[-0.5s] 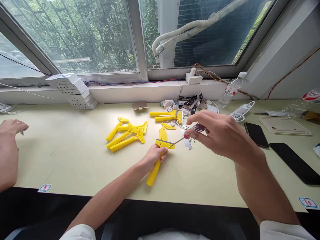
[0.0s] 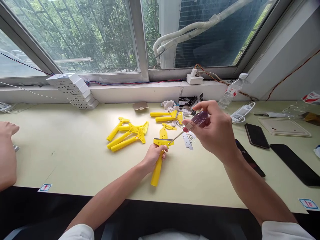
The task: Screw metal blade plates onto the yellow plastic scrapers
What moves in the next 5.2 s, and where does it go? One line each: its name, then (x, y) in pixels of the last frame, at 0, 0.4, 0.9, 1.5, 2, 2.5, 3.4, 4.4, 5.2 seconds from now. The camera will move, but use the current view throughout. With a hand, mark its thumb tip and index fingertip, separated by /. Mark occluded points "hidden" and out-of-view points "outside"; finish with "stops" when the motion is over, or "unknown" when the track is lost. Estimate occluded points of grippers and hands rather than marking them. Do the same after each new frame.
yellow plastic scraper with metal blade: (160, 158) (160, 159) (158, 158) (158, 153) (162, 144) (163, 151) (160, 154) (162, 154) (163, 151)
screwdriver with purple and red handle: (187, 127) (182, 134) (182, 135) (207, 141) (211, 150) (215, 144) stops
left hand: (168, 148)/(166, 148) (168, 149)/(167, 148) (166, 148)/(164, 147) (161, 141)/(166, 144) (162, 148)/(169, 136) (175, 162)/(173, 139) (169, 165)/(173, 147) (169, 164)/(173, 143) (164, 152)/(172, 140)
right hand: (182, 121)/(193, 114) (183, 135)/(185, 128) (175, 136)/(180, 128) (199, 120)/(201, 123) (206, 133)/(210, 130) (175, 147)/(175, 150) (173, 151)/(175, 156) (175, 148)/(177, 152) (177, 144)/(179, 148)

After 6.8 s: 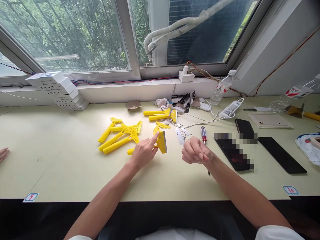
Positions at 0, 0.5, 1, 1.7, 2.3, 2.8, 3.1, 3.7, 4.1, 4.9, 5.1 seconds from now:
yellow plastic scraper with metal blade: (154, 146) (154, 146) (154, 146) (154, 142) (152, 150) (154, 151) (153, 153) (159, 159) (159, 160) (158, 157) (159, 152)
left hand: (154, 146)/(159, 132) (154, 146)/(159, 132) (154, 147)/(160, 132) (155, 143)/(157, 139) (154, 138)/(155, 135) (161, 146)/(158, 143) (163, 149)/(161, 146) (168, 155)/(167, 151) (169, 156)/(169, 152) (167, 154)/(161, 139) (163, 156)/(166, 140)
right hand: (207, 161)/(202, 158) (206, 158)/(201, 158) (217, 162)/(204, 159) (176, 136)/(173, 137) (192, 135)/(191, 135) (190, 140)/(190, 142) (184, 138)/(184, 139) (171, 148)/(171, 151) (169, 149)/(174, 147) stops

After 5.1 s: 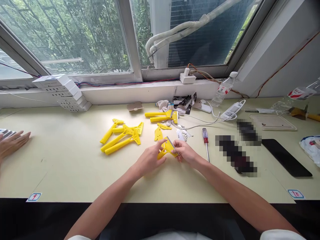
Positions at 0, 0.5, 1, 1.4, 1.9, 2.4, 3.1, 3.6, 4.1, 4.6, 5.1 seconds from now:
yellow plastic scraper with metal blade: (161, 153) (161, 152) (156, 154) (160, 156) (161, 156) (162, 160) (163, 161) (163, 160) (161, 160) (162, 163) (162, 164)
screwdriver with purple and red handle: (206, 143) (206, 143) (206, 143) (206, 143) (206, 143) (206, 143) (206, 143) (206, 143) (204, 145) (202, 131) (200, 133)
left hand: (165, 157)/(167, 141) (162, 155)/(171, 148) (163, 149)/(163, 145) (166, 150)/(162, 145) (167, 150)/(164, 146) (170, 153)/(168, 149) (171, 154)/(169, 150) (169, 153)/(168, 150) (167, 153)/(166, 150) (168, 157)/(168, 153) (169, 158)/(169, 154)
right hand: (171, 152)/(175, 150) (173, 143)/(172, 148) (188, 137)/(186, 138) (188, 141)/(186, 142) (180, 140)/(180, 143) (172, 145)/(173, 150) (171, 146)/(174, 148) (186, 131)/(187, 134) (200, 134)/(201, 133) (211, 127)/(217, 122) (208, 129)/(213, 123)

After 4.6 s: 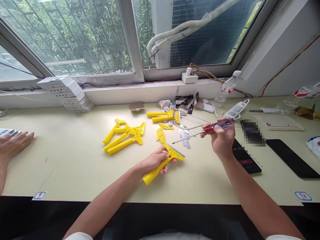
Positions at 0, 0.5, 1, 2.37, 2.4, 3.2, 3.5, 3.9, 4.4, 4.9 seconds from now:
screwdriver with purple and red handle: (206, 131) (204, 133) (204, 133) (199, 151) (199, 151) (179, 138) (184, 136) (184, 139) (185, 139) (184, 142)
right hand: (215, 127)/(220, 122) (211, 128)/(217, 123) (211, 128)/(217, 123) (205, 154)/(214, 149) (205, 154)/(213, 149) (187, 136)/(177, 132) (186, 136)/(188, 131) (191, 138)/(185, 140) (189, 138)/(187, 138) (194, 143)/(186, 144)

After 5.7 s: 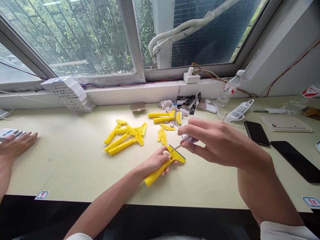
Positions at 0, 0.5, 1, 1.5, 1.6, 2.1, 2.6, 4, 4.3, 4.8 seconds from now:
screwdriver with purple and red handle: (183, 143) (185, 141) (186, 141) (185, 141) (185, 140) (186, 141) (187, 141) (188, 139) (188, 142) (189, 138)
right hand: (188, 141)/(182, 140) (191, 138)/(185, 138) (194, 138)/(187, 137) (193, 140)/(187, 141) (192, 138)/(185, 137) (196, 139)/(186, 139) (191, 138)/(190, 134) (192, 136)/(191, 130) (195, 141)/(190, 140) (198, 136)/(194, 138)

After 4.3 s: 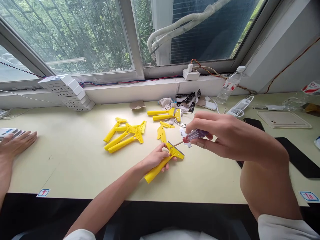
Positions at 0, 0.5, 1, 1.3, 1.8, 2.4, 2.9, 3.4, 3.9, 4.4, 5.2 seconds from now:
yellow plastic scraper with metal blade: (165, 161) (165, 161) (165, 161) (165, 161) (165, 161) (165, 161) (165, 161) (166, 160) (165, 161) (161, 123) (157, 119)
screwdriver with purple and red handle: (186, 139) (187, 135) (188, 136) (187, 136) (188, 139) (188, 137) (188, 137) (184, 132) (209, 119) (202, 132) (201, 133)
left hand: (173, 155)/(171, 150) (172, 155)/(171, 150) (171, 156)/(171, 150) (172, 155)/(171, 150) (172, 155)/(171, 150) (171, 156)/(171, 150) (174, 156)/(172, 151) (173, 156)/(172, 149) (171, 156)/(172, 149) (159, 124)/(164, 122) (154, 121)/(157, 113)
right hand: (193, 138)/(189, 137) (196, 133)/(193, 135) (197, 136)/(191, 132) (197, 135)/(187, 131) (197, 138)/(190, 137) (193, 135)/(195, 135) (192, 133)/(196, 135) (182, 135)/(186, 128) (194, 125)/(194, 137) (200, 132)/(202, 138) (199, 135)/(203, 138)

